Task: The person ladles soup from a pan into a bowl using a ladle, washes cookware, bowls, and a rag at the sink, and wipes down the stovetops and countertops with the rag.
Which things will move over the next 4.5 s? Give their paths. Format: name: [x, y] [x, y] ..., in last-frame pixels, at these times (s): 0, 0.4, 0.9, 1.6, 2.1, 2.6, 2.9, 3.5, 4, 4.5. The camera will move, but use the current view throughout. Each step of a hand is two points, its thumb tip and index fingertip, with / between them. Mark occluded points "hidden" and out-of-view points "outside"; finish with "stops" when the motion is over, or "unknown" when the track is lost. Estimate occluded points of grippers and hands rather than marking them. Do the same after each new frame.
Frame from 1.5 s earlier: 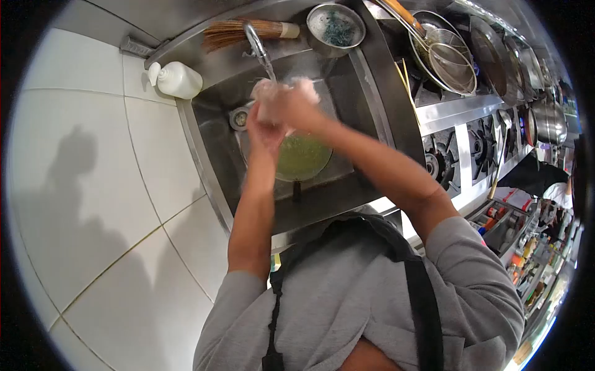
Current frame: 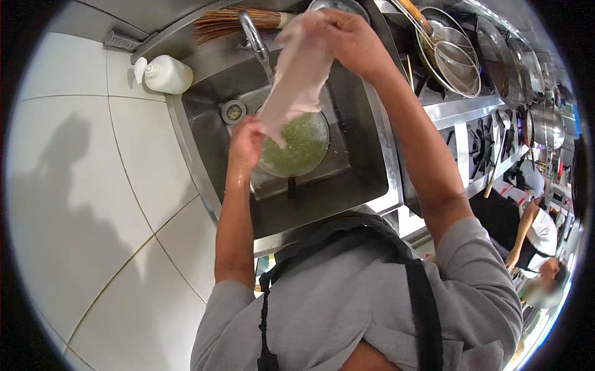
pink cleaning rag: [297, 82] [259, 113] [298, 95] [302, 94] [288, 108] [283, 91] [280, 95] [298, 82] [259, 95] hidden
left hand: [256, 119]/[266, 111] [272, 87]/[299, 83] [250, 84]/[267, 84] [260, 77]/[277, 78] [261, 70]/[273, 79] [274, 92]/[276, 86] [280, 101]/[281, 95] [256, 136]/[258, 126] [263, 92]/[278, 87] [266, 79]/[283, 80]
right hand: [309, 29]/[305, 29] [260, 110]/[278, 112] [256, 106]/[266, 103] [262, 107]/[271, 106] [274, 100]/[282, 96] [272, 66]/[278, 68] [292, 98]/[293, 91] [325, 27]/[313, 36] [255, 95]/[266, 91] [262, 96]/[274, 94]

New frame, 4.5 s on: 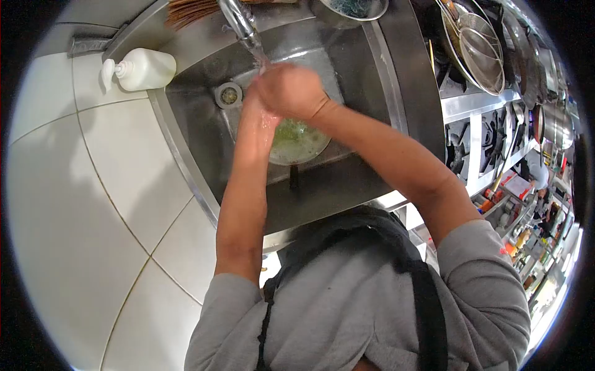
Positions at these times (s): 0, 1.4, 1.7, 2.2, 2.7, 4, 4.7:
pink cleaning rag: hidden [277, 104] [266, 76] [259, 95] [271, 90] [280, 99] [253, 88]
left hand: [261, 64]/[282, 64] [259, 66]/[284, 64] [244, 60]/[252, 53] [238, 89]/[262, 82] [257, 84]/[269, 82] [256, 64]/[276, 61] [221, 83]/[242, 72]
right hand: [256, 85]/[271, 82] [259, 66]/[276, 61] [270, 97]/[274, 89] [252, 114]/[256, 98] [243, 124]/[256, 122] [246, 54]/[261, 49] [260, 78]/[265, 63]

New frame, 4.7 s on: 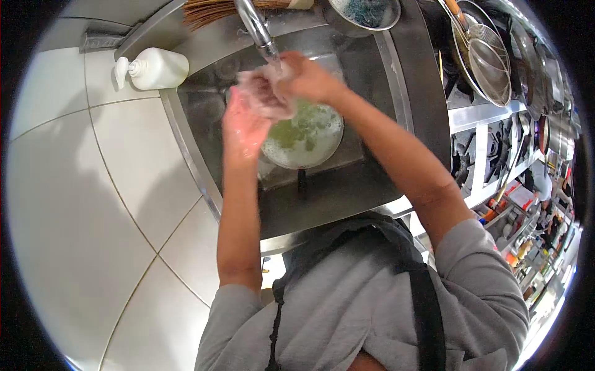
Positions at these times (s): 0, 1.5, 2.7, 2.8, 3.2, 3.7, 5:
pink cleaning rag: [266, 93] [280, 94] [251, 83] [253, 90] [278, 90] hidden [277, 103]
left hand: [234, 87]/[256, 77] [210, 106]/[229, 106] [208, 67]/[223, 57] [206, 85]/[222, 73] [262, 89]/[274, 81] [280, 94]/[287, 91] [250, 90]/[268, 82]
right hand: [273, 83]/[278, 69] [328, 73]/[326, 68] [303, 102]/[304, 88] [302, 90]/[304, 76] [248, 133]/[266, 124] [266, 97]/[280, 100] [243, 159]/[251, 146]

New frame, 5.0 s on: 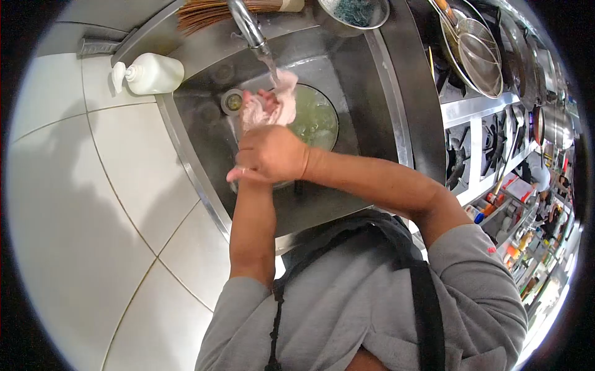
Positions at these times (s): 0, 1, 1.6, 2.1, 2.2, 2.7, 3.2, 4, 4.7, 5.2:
pink cleaning rag: [271, 104] [228, 91] [272, 91] [282, 93] [280, 97] [274, 113] [281, 115] [232, 87] [283, 83] [280, 121]
left hand: [244, 92]/[262, 84] [164, 82]/[176, 67] [252, 85]/[272, 79] [271, 85]/[282, 85] [263, 90]/[276, 87] [210, 127]/[219, 123] [255, 78]/[276, 75] [171, 88]/[186, 67] [267, 74]/[282, 68] [268, 86]/[278, 82]
right hand: [240, 159]/[247, 146] [294, 90]/[290, 80] [263, 84]/[281, 89] [248, 142]/[255, 134] [262, 98]/[269, 98] [321, 80]/[321, 71] [255, 87]/[278, 92] [300, 78]/[304, 72] [251, 122]/[266, 117] [262, 92]/[269, 84]

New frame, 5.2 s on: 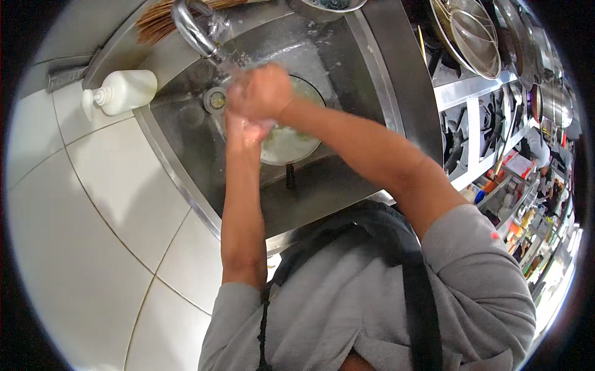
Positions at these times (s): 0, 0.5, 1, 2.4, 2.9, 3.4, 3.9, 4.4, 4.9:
pink cleaning rag: [260, 121] [253, 82] [251, 90] [283, 123] [275, 112] [265, 126] [257, 71] [274, 108] [297, 158]
left hand: [244, 85]/[254, 79] [275, 89]/[261, 74] [240, 77]/[248, 77] [275, 122]/[282, 107] [296, 107]/[266, 85] [288, 115]/[284, 114] [265, 83]/[266, 76] [272, 82]/[266, 74] [283, 168]/[301, 118]
right hand: [236, 93]/[245, 83] [254, 73]/[237, 80] [252, 85]/[260, 96] [279, 99]/[287, 90] [272, 84]/[272, 74] [284, 89]/[273, 79] [271, 76]/[260, 65] [271, 80]/[269, 71] [293, 186]/[301, 164]

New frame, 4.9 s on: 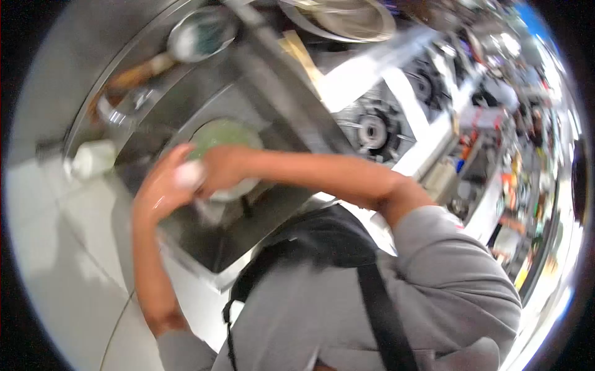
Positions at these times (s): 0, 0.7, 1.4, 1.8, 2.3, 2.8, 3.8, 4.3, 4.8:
pink cleaning rag: [189, 174] [394, 211] [429, 136] [395, 83] [330, 110] [366, 188] [432, 143] stops
left hand: [192, 188]/[192, 147] [242, 244]/[228, 238] [251, 310]/[244, 309] [271, 311]/[265, 311] [284, 301]/[280, 300] [284, 298]/[278, 295] [235, 253]/[233, 244] [142, 132]/[149, 121] [156, 130]/[160, 121]
right hand: [203, 199]/[212, 183] [399, 222]/[385, 209] [429, 145]/[427, 132] [398, 87]/[395, 79] [335, 114]/[334, 107] [368, 193]/[363, 183] [339, 192]/[319, 167] [156, 113]/[148, 124] [169, 113]/[161, 122]

